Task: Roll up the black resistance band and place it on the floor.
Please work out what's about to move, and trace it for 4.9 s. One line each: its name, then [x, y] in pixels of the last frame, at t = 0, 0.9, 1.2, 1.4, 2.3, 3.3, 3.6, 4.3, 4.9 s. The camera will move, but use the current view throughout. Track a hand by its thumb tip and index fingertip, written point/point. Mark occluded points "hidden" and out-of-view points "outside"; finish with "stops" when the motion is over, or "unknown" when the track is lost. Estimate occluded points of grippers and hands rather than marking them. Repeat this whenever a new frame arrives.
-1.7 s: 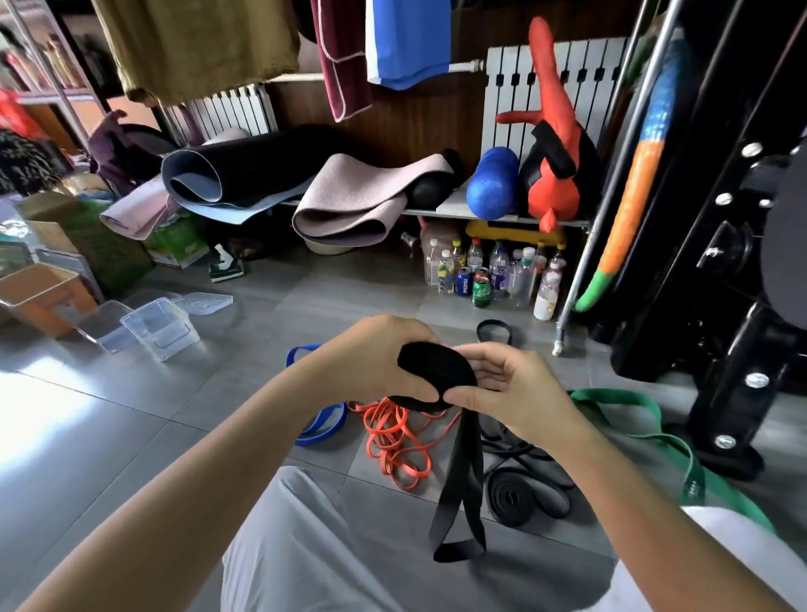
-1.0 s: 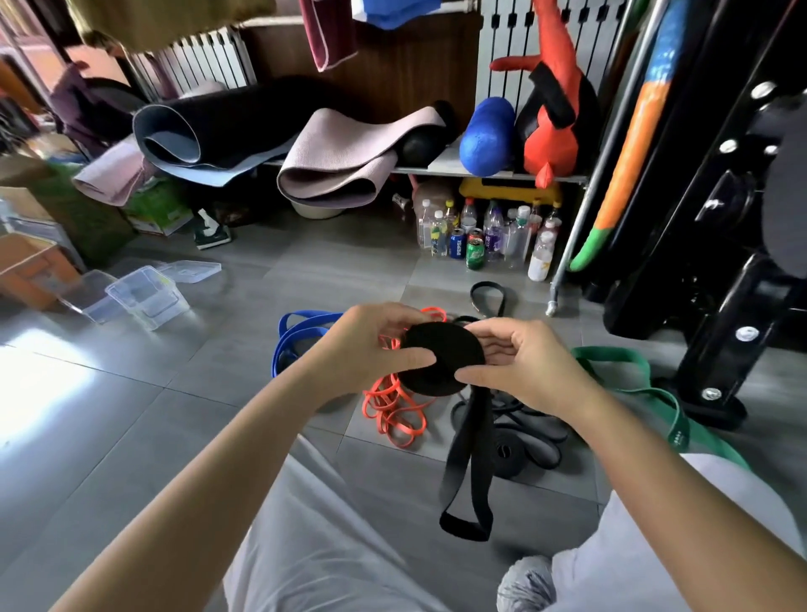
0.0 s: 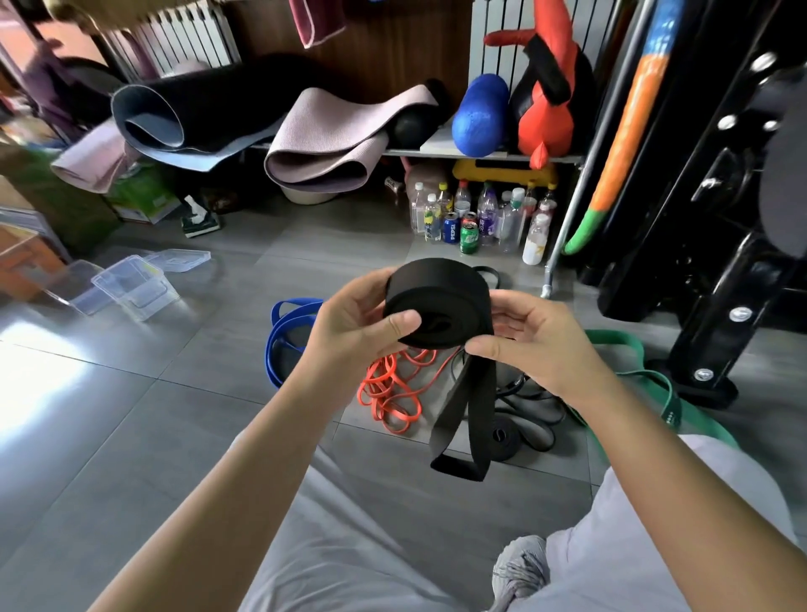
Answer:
wide black resistance band: [439, 304] [427, 283] [397, 233] [385, 222] [321, 263] [338, 290] [342, 287] [317, 306] [312, 287]
left hand: [418, 317]/[415, 273] [432, 307]/[422, 259] [407, 262]/[395, 201] [381, 235]/[365, 190] [311, 275]/[302, 245] [328, 299]/[325, 276] [333, 295]/[329, 273] [307, 311]/[303, 289] [306, 290]/[297, 274]
right hand: [459, 354]/[459, 299] [471, 443]/[470, 399] [463, 450]/[465, 382] [444, 438]/[454, 424] [532, 390]/[534, 401] [584, 374]/[580, 384] [542, 387]/[564, 407] [604, 368]/[608, 355] [531, 345]/[518, 372]

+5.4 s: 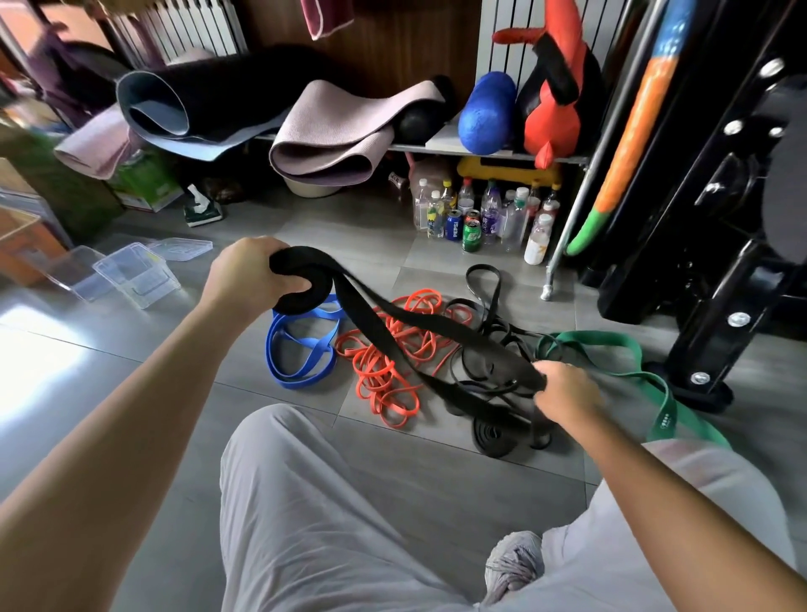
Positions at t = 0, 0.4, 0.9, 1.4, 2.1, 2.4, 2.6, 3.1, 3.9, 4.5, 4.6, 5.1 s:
wide black resistance band: [311, 278] [307, 298] [405, 331] [407, 357] [430, 366] [429, 355] [425, 359] [454, 361] [455, 389] [460, 366] [454, 357] [456, 392]
left hand: [303, 280]/[294, 263] [299, 303]/[292, 285] [397, 333]/[399, 309] [404, 359]/[401, 335] [428, 376]/[432, 340] [416, 367]/[418, 325] [412, 370]/[413, 328] [446, 368]/[444, 341] [434, 407]/[445, 366] [437, 377]/[451, 330] [437, 375]/[434, 324] [450, 399]/[459, 351]
right hand: [546, 392]/[531, 369] [613, 381]/[588, 347] [477, 389]/[486, 350] [426, 367]/[417, 338] [446, 396]/[442, 358] [446, 382]/[450, 338] [444, 386]/[440, 341] [473, 394]/[477, 352] [472, 406]/[464, 372] [478, 393]/[478, 344] [476, 393]/[475, 335] [463, 403]/[451, 372]

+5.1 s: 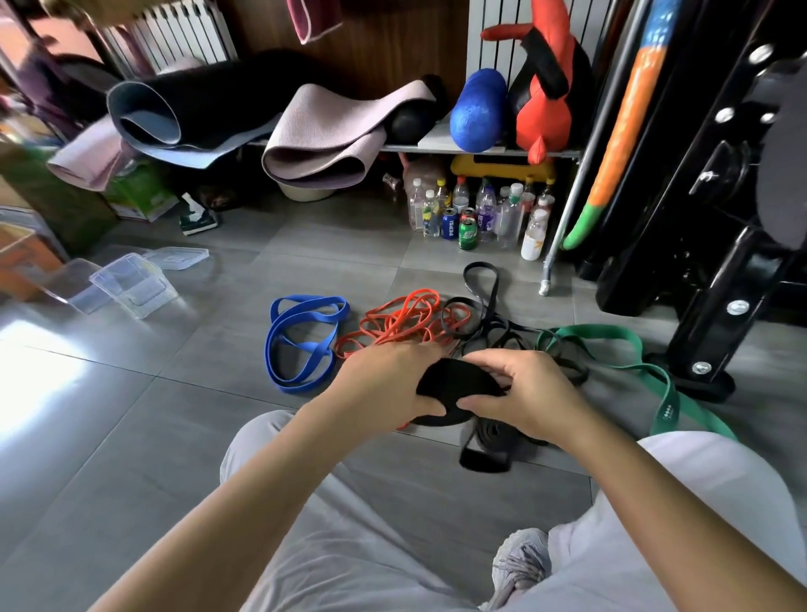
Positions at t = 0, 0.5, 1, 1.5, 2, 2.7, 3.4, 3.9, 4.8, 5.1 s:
wide black resistance band: [454, 390] [446, 353] [470, 381] [469, 357] [462, 369] [457, 337] [470, 448] [460, 451] [467, 444] [467, 444]
left hand: [448, 397]/[456, 349] [432, 370]/[427, 322] [461, 387]/[468, 324] [444, 372]/[450, 324] [459, 372]/[459, 302] [438, 334]/[430, 306] [473, 437]/[448, 430] [456, 439]/[443, 438] [480, 462]/[447, 417] [477, 463]/[451, 412]
right hand: [461, 401]/[449, 370] [484, 390]/[479, 336] [483, 387]/[473, 350] [510, 395]/[495, 347] [491, 391]/[485, 348] [508, 366]/[508, 326] [465, 447]/[494, 469] [456, 455]/[482, 469] [506, 460]/[515, 463] [507, 451]/[513, 462]

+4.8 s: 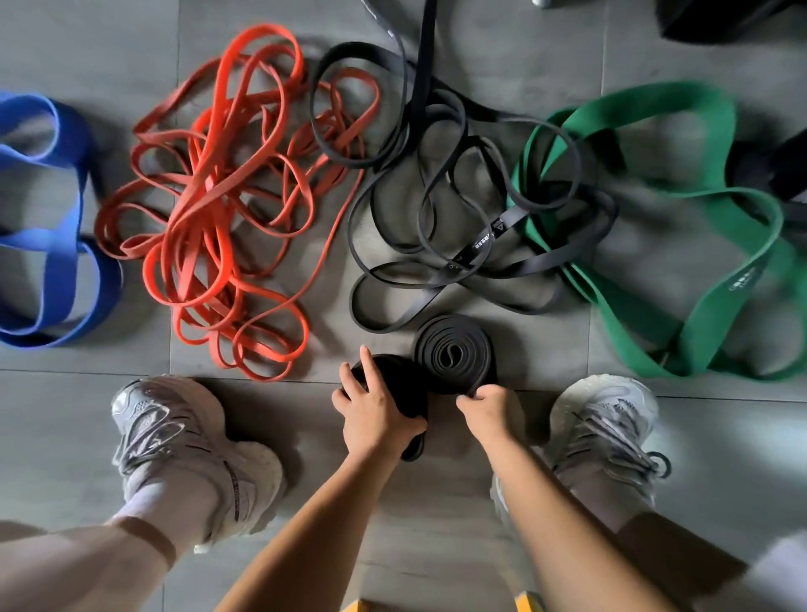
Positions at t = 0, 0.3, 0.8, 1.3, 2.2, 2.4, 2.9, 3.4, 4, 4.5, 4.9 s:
wide black resistance band: [398, 391] [399, 389] [381, 395] stops
thin black resistance band: [419, 124] [419, 124] [426, 132] [421, 150] hidden hidden hidden hidden hidden hidden hidden
left hand: [421, 417]/[359, 345] [417, 418]/[365, 334] [389, 324]/[359, 306] [444, 205]/[417, 179] unknown
right hand: [464, 399]/[479, 416] [465, 385]/[475, 406] [475, 290]/[460, 276] [393, 261]/[423, 83] unknown

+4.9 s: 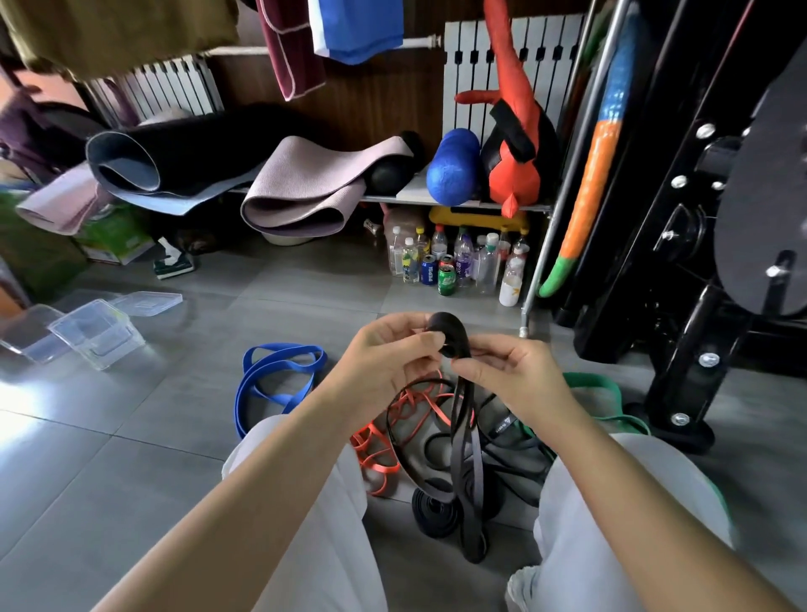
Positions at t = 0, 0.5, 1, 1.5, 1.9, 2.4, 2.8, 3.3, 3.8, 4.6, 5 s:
thin black resistance band: [450, 337] [447, 354] [450, 337] [447, 365] [439, 327] [445, 333] [449, 290] [453, 297] [465, 277] [440, 285] [442, 326]
left hand: [443, 341]/[450, 329] [433, 366]/[438, 345] [432, 339]/[440, 323] [440, 368]/[450, 351] [433, 335]/[440, 318] [434, 333]/[446, 317] [439, 302]/[447, 288] [445, 295]/[450, 277] [459, 280]/[461, 270] [432, 290]/[438, 280] [430, 327]/[443, 304]
right hand: [451, 368]/[448, 340] [445, 374]/[438, 353] [450, 355]/[454, 327] [445, 378]/[437, 357] [441, 364]/[446, 339] [452, 353]/[443, 325] [454, 311]/[457, 284] [455, 304]/[450, 284] [471, 295]/[472, 273] [448, 308]/[450, 284] [443, 336]/[439, 315]

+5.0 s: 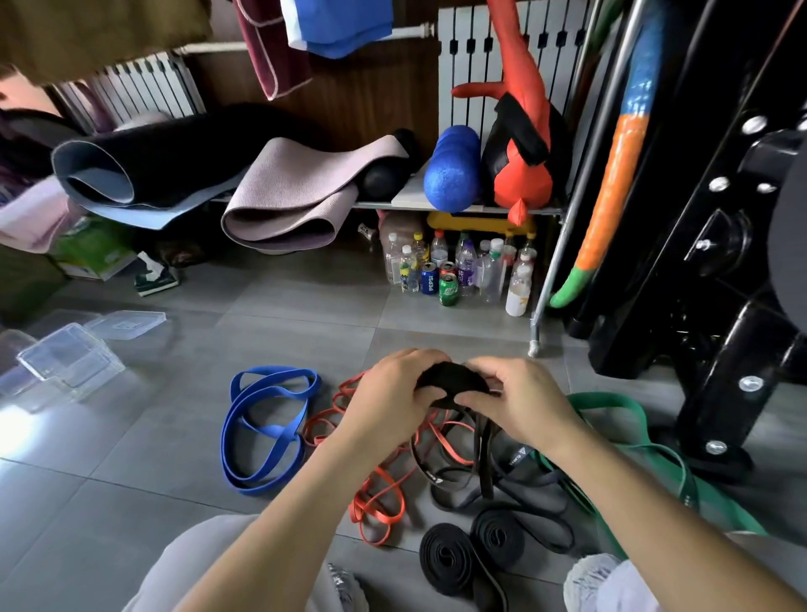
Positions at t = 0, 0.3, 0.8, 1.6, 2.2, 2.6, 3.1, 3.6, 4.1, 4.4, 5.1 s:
thin black resistance band: [451, 382] [451, 354] [458, 376] [445, 312] [448, 347] [449, 324] [469, 370] [461, 340] [470, 382] [450, 345] [472, 391]
left hand: [437, 384]/[453, 353] [436, 362]/[436, 332] [454, 387]/[454, 332] [424, 315]/[436, 304] [443, 347]/[444, 320] [441, 326]/[433, 308] [446, 363]/[474, 334] [440, 346]/[435, 312] [457, 375]/[475, 336] [438, 342]/[442, 300] [456, 387]/[475, 346]
right hand: [454, 396]/[447, 367] [468, 379]/[466, 352] [471, 387]/[460, 360] [468, 342]/[467, 312] [465, 362]/[459, 335] [468, 347]/[468, 329] [468, 372]/[464, 349] [489, 351]/[489, 324] [470, 381]/[469, 348] [477, 377]/[481, 344] [474, 389]/[472, 356]

